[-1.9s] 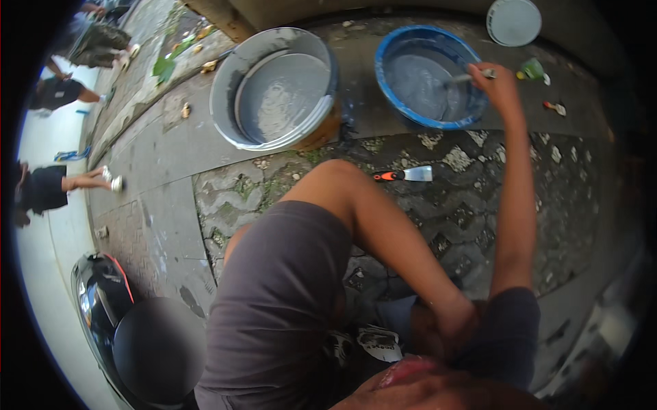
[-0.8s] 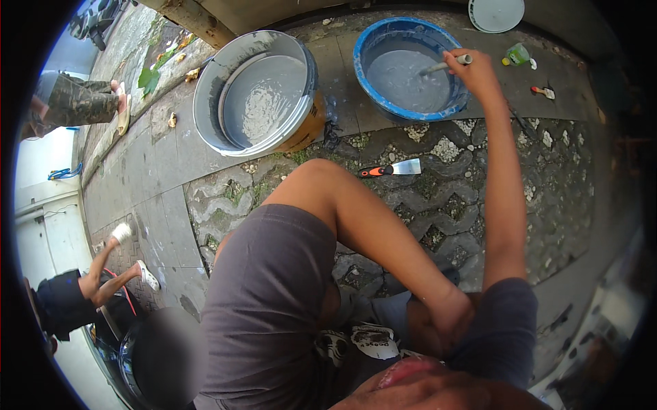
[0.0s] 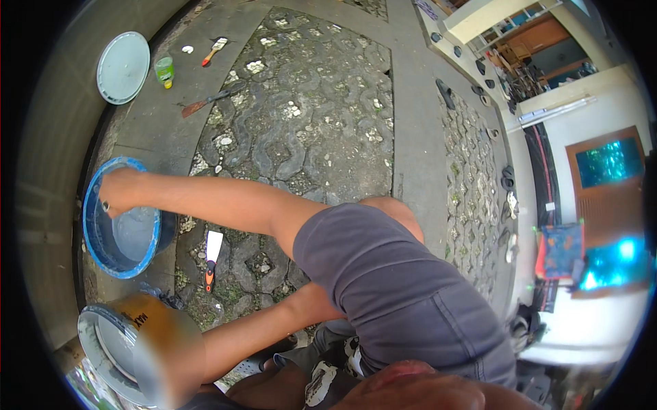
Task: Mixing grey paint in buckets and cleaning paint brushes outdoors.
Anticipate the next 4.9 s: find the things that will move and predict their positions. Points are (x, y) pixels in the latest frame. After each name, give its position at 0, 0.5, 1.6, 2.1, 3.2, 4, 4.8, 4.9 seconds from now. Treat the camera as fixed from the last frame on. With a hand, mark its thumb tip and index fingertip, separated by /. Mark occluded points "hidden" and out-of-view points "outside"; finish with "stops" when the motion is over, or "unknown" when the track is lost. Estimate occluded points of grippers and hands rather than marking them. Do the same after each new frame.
paint-coated white stirring pipe: (106, 206) (104, 221) (76, 188) (72, 182) (106, 339) (120, 338) (96, 314) (94, 297)
left hand: (363, 309)/(367, 279) (361, 308)/(371, 284) (377, 281)/(383, 282) (380, 282)/(387, 283) (358, 284)/(372, 288) (361, 286)/(370, 280) (381, 278)/(381, 272) (386, 276)/(382, 270)
right hand: (114, 215)/(117, 205) (104, 235)/(105, 224) (61, 146)/(72, 147) (58, 134)/(69, 136) (104, 339)/(103, 329) (100, 302)/(109, 308) (87, 246)/(93, 256) (89, 224)/(94, 233)

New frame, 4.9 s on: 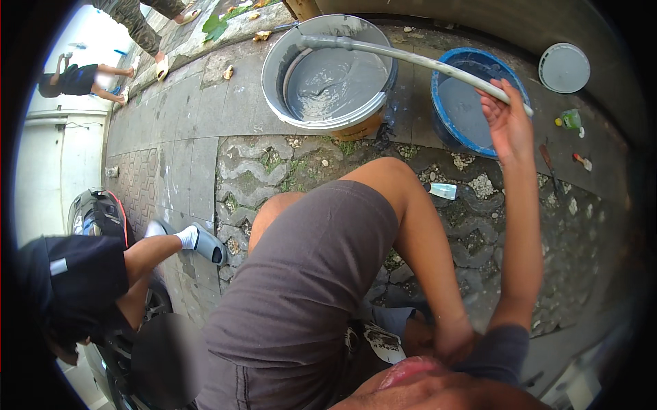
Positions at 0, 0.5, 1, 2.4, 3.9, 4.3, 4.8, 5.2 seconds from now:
paint-coated white stirring pipe: (419, 59) (527, 109) (527, 128) (507, 105) (503, 105) (525, 89) (519, 105) (507, 112)
left hand: (437, 365)/(441, 361) (434, 378)/(437, 373) stops
right hand: (507, 84)/(491, 82) (591, 143)/(582, 139) (538, 120)/(537, 126) (511, 91)/(513, 102) (509, 90)/(509, 100) (550, 78)/(543, 85) (531, 90)/(528, 97) (508, 95)/(511, 106)

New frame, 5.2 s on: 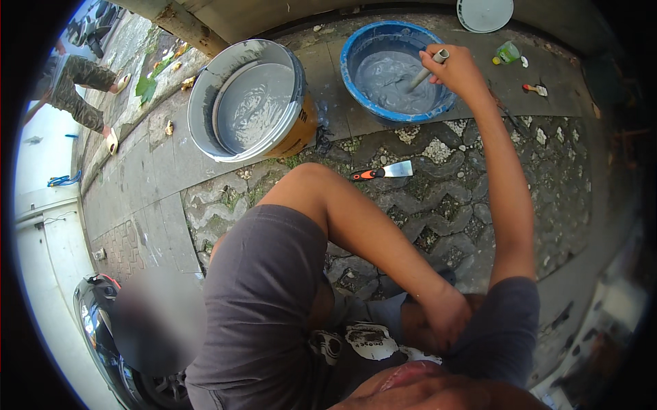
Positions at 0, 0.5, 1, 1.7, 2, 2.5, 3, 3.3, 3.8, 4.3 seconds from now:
paint-coated white stirring pipe: (426, 71) (433, 63) (407, 55) (418, 60) (417, 62) (412, 49) (409, 62) (410, 58) (415, 65) (419, 68)
left hand: (447, 345)/(444, 347) (432, 307)/(434, 305) (426, 301)/(428, 299) (418, 294)/(419, 292) (418, 295)/(421, 293) (414, 290)/(416, 289) (407, 285)/(409, 284) (406, 285)/(409, 284) (402, 283)/(406, 282) (397, 279)/(401, 279)
right hand: (420, 54)/(429, 64) (434, 48)/(440, 57) (412, 33)/(420, 44) (416, 37)/(425, 47) (416, 39)/(423, 49) (424, 30)/(429, 42) (422, 36)/(425, 49) (422, 34)/(425, 46) (422, 42)/(424, 51) (422, 45)/(427, 56)

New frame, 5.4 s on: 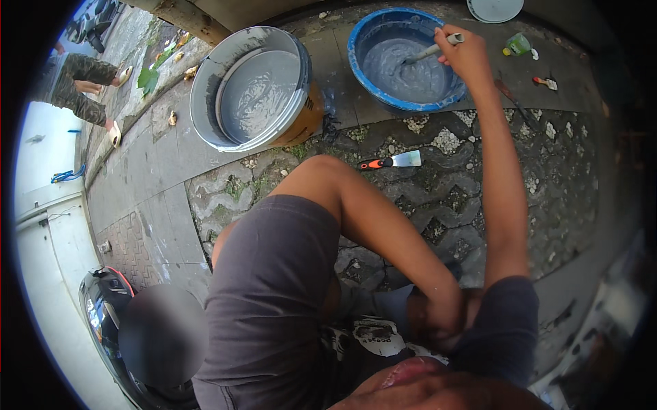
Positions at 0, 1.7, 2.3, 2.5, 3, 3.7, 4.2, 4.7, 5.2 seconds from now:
paint-coated white stirring pipe: (431, 50) (419, 67) (421, 69) (421, 68) (422, 65) (423, 62) (433, 41) (415, 44) (416, 53)
left hand: (424, 333)/(426, 331) (447, 253)/(449, 237) (312, 157)/(269, 108) (266, 166)/(240, 128) (285, 144)/(262, 117) (283, 141)/(275, 114) (310, 145)/(276, 116) (331, 143)/(272, 116) (339, 139)/(273, 117)
right hand: (433, 32)/(435, 42) (414, 47)/(417, 56) (407, 68)/(410, 68) (353, 70)/(363, 76) (398, 63)/(404, 66) (412, 54)/(423, 59) (425, 35)/(430, 40) (420, 30)/(426, 39) (422, 39)/(428, 49)

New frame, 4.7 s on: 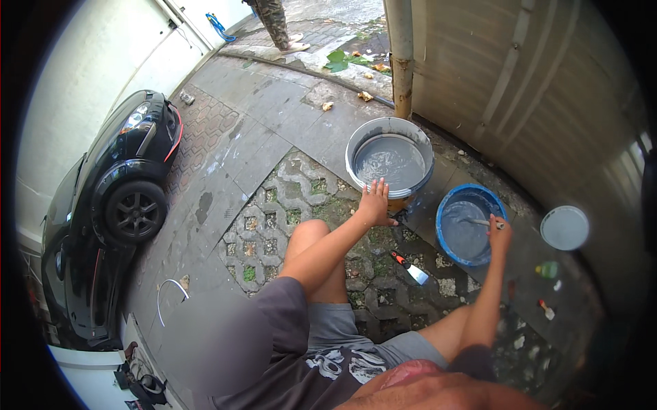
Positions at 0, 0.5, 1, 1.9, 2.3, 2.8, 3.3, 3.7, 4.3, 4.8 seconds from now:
paint-coated white stirring pipe: (483, 221) (478, 226) (474, 229) (482, 243) (492, 241) (489, 234) (487, 231) (478, 223) (487, 227) (480, 232)
right hand: (492, 216)/(491, 224) (488, 222)/(486, 229) (484, 222)/(481, 231) (486, 229)/(486, 237) (493, 228)/(493, 237) (495, 227)/(494, 235) (495, 226)/(493, 233) (487, 220)/(486, 228) (489, 220)/(490, 226) (493, 207)/(485, 222)

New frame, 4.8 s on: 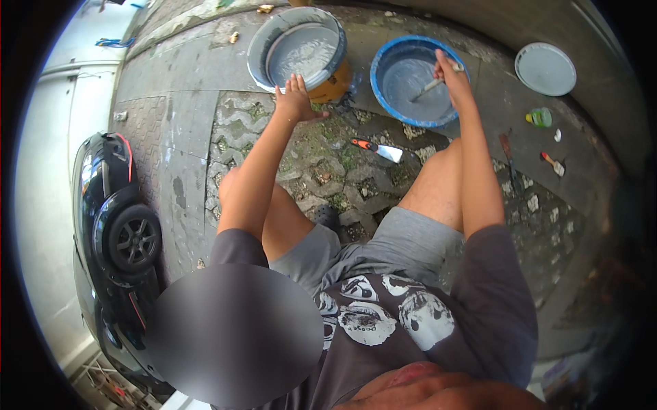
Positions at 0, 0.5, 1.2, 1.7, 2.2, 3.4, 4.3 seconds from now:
paint-coated white stirring pipe: (434, 84) (423, 79) (441, 98) (439, 97) (433, 88) (426, 91) (426, 81)
left hand: (327, 117)/(298, 74) (326, 118)/(305, 79) (334, 94)/(335, 56) (339, 107)/(347, 66) (307, 32)/(330, 26) (391, 104)/(419, 59) (390, 98)/(435, 91)
right hand: (438, 52)/(436, 72) (419, 53)/(418, 71) (431, 87)/(433, 96) (434, 89)/(436, 98) (434, 82)/(431, 93) (419, 93)/(431, 89) (417, 83)/(423, 83)

